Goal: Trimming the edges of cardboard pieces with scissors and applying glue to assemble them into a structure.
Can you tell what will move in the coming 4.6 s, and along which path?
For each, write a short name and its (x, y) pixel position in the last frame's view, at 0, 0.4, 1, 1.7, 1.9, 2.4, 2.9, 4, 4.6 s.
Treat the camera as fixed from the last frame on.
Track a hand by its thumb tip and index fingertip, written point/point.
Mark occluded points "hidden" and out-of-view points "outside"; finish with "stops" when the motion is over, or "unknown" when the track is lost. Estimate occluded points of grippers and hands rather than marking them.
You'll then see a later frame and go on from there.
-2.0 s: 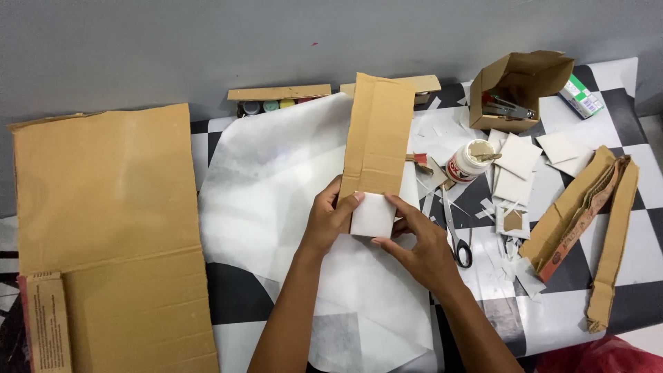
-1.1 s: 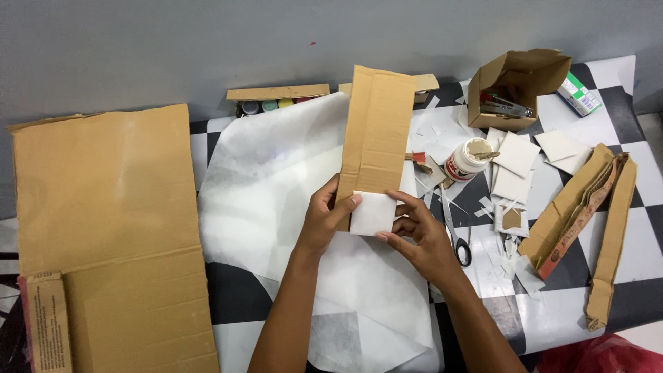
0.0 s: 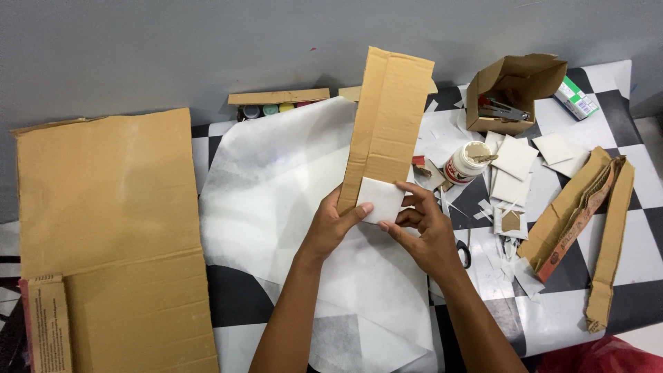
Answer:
long creased cardboard piece with red stripe: (385, 133) (384, 133) (292, 125) (299, 129) (312, 125) (318, 130) (365, 221) (345, 188) (354, 154)
small white square piece: (380, 201) (377, 203) (492, 197) (521, 201) stops
black-handled scissors: (459, 240) (459, 240) (459, 240) (450, 232) (453, 235) (453, 238) (436, 218) (418, 207) (423, 194)
left hand: (375, 205)/(373, 189) (372, 205)/(369, 189) (325, 182)/(314, 163) (327, 188)/(316, 166) (334, 191)/(325, 171) (340, 185)/(329, 164) (326, 190)/(336, 193) (331, 182)/(334, 186) (378, 200)/(366, 188)
right hand: (385, 227)/(403, 181) (391, 220)/(406, 181) (506, 214)/(529, 192) (448, 257)/(459, 241) (456, 260)/(461, 236) (461, 265)/(458, 240) (407, 245)/(411, 239) (384, 235)/(395, 215) (385, 211)/(398, 194)

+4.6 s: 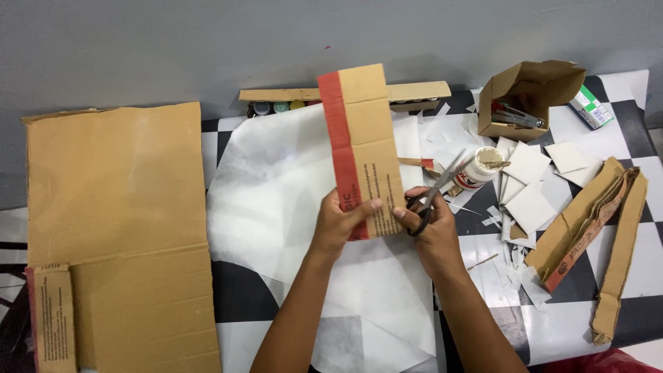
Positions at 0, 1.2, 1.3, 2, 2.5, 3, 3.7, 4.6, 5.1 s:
long creased cardboard piece with red stripe: (364, 152) (346, 163) (349, 177) (368, 112) (323, 107) (320, 104) (331, 105) (352, 109) (356, 113)
black-handled scissors: (433, 195) (443, 191) (452, 186) (514, 121) (385, 208) (379, 215) (378, 212) (387, 208) (391, 203)
left hand: (387, 200)/(375, 188) (346, 196)/(358, 176) (271, 192)/(307, 172) (360, 181)/(357, 163) (339, 182)/(340, 167) (337, 182)/(339, 169) (341, 180)/(348, 176) (352, 189)/(359, 176) (355, 192)/(363, 203)
right hand: (393, 211)/(406, 194) (397, 209)/(417, 188) (406, 206)/(422, 179) (458, 135)/(479, 107) (362, 231)/(366, 204) (360, 238)/(360, 209) (358, 235)/(362, 208) (363, 224)/(369, 205) (363, 216)/(370, 195)

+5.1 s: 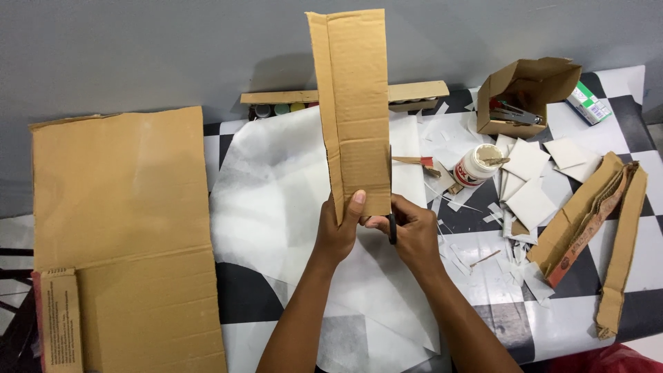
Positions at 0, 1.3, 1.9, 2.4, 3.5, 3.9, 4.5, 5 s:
long creased cardboard piece with red stripe: (355, 114) (366, 114) (375, 117) (377, 117) (385, 125) (385, 126) stops
black-handled scissors: (392, 202) (397, 192) (403, 188) (405, 183) (414, 172) (415, 164) (419, 154) (420, 149)
left hand: (356, 193)/(363, 203) (369, 193)/(377, 197) (368, 199)/(376, 198) (376, 198)/(385, 197) (385, 197)/(393, 204) (384, 198)/(396, 200) (386, 201)/(395, 192) (386, 203)/(392, 191)
right hand: (364, 216)/(370, 195) (372, 208)/(379, 192) (377, 202)/(383, 184) (383, 199)/(388, 186) (389, 186)/(395, 182) (390, 182)/(396, 171) (388, 170)/(394, 160) (392, 169)/(399, 159)

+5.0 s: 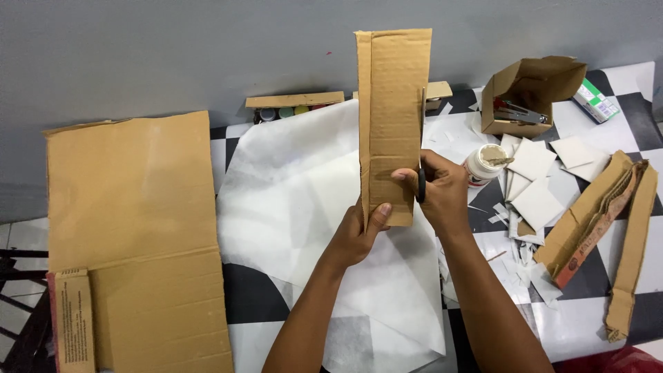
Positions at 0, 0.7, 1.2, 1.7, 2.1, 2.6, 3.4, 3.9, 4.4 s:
long creased cardboard piece with red stripe: (392, 127) (395, 131) (399, 131) (396, 132) (396, 133) (392, 133) (408, 145) (382, 141) (350, 151)
black-handled scissors: (422, 150) (428, 142) (431, 136) (429, 126) (430, 116) (426, 109) (455, 84) (456, 116) (444, 139)
left hand: (388, 204)/(395, 192) (395, 208)/(400, 192) (394, 207)/(398, 192) (394, 208)/(400, 192) (394, 210)/(400, 194) (392, 209)/(399, 196) (399, 214)/(402, 197) (332, 186)/(335, 173) (293, 174)/(293, 169)
right hand: (394, 170)/(401, 161) (395, 159)/(403, 150) (403, 155)/(410, 148) (401, 148)/(410, 139) (401, 138)/(409, 129) (399, 132)/(407, 125) (410, 102)/(432, 120) (399, 138)/(418, 124) (401, 156)/(414, 150)

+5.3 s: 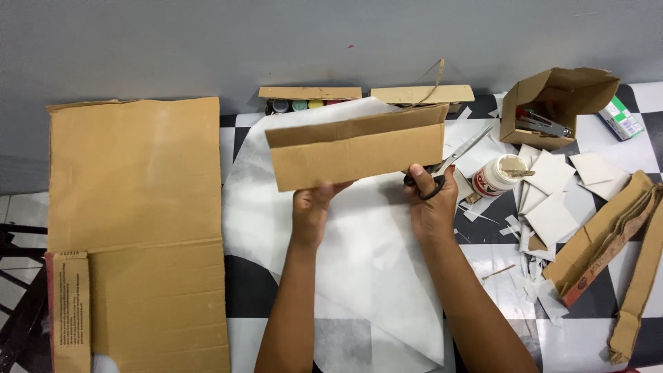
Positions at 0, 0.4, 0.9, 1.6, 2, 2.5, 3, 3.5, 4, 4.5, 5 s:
long creased cardboard piece with red stripe: (358, 147) (334, 152) (287, 147) (276, 115) (237, 123) (275, 118) (278, 119) (273, 117) (290, 117) (298, 118) (292, 133)
black-handled scissors: (443, 168) (447, 167) (403, 178) (369, 204) (353, 222) (359, 217) (358, 217) (356, 213) (359, 212) (363, 208) (357, 211)
left hand: (326, 184)/(340, 171) (312, 173)/(316, 163) (322, 180)/(311, 167) (299, 173)/(302, 166) (267, 175)/(265, 162) (297, 175)/(301, 166) (300, 176)/(304, 167) (298, 174)/(301, 167) (313, 176)/(315, 171) (322, 175)/(324, 166) (292, 161)/(301, 162)
right hand: (412, 163)/(426, 162) (412, 167)/(421, 162) (371, 200)/(384, 187) (353, 230)/(359, 207) (344, 259)/(344, 222) (348, 253)/(345, 217) (346, 251)/(343, 215) (345, 239)/(344, 216) (342, 236)/(344, 218) (348, 231)/(352, 214) (343, 238)/(354, 228)

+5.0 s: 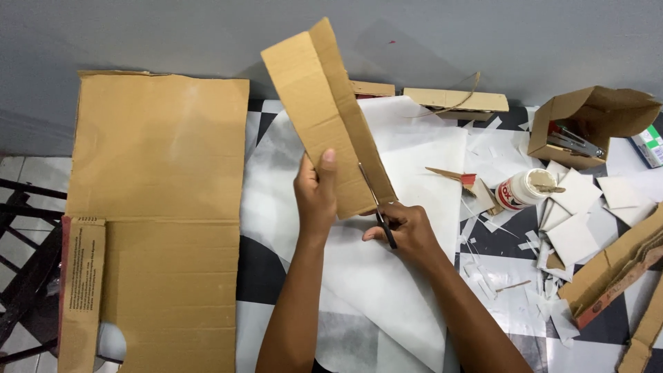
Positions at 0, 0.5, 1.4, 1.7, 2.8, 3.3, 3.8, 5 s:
long creased cardboard piece with red stripe: (329, 122) (342, 130) (350, 134) (347, 136) (355, 146) (343, 144) (356, 148) (360, 148)
left hand: (327, 151)/(333, 153) (340, 157)/(344, 167) (348, 161)/(352, 171) (350, 147)/(347, 151) (358, 163)/(353, 168) (348, 160)/(343, 166) (357, 163)/(355, 168) (363, 169)/(358, 172)
right hand: (364, 235)/(375, 226) (358, 231)/(387, 236) (364, 229)/(392, 236) (360, 232)/(388, 234) (359, 242)/(370, 198) (377, 235)/(381, 221) (373, 231)/(392, 229) (367, 229)/(392, 229)

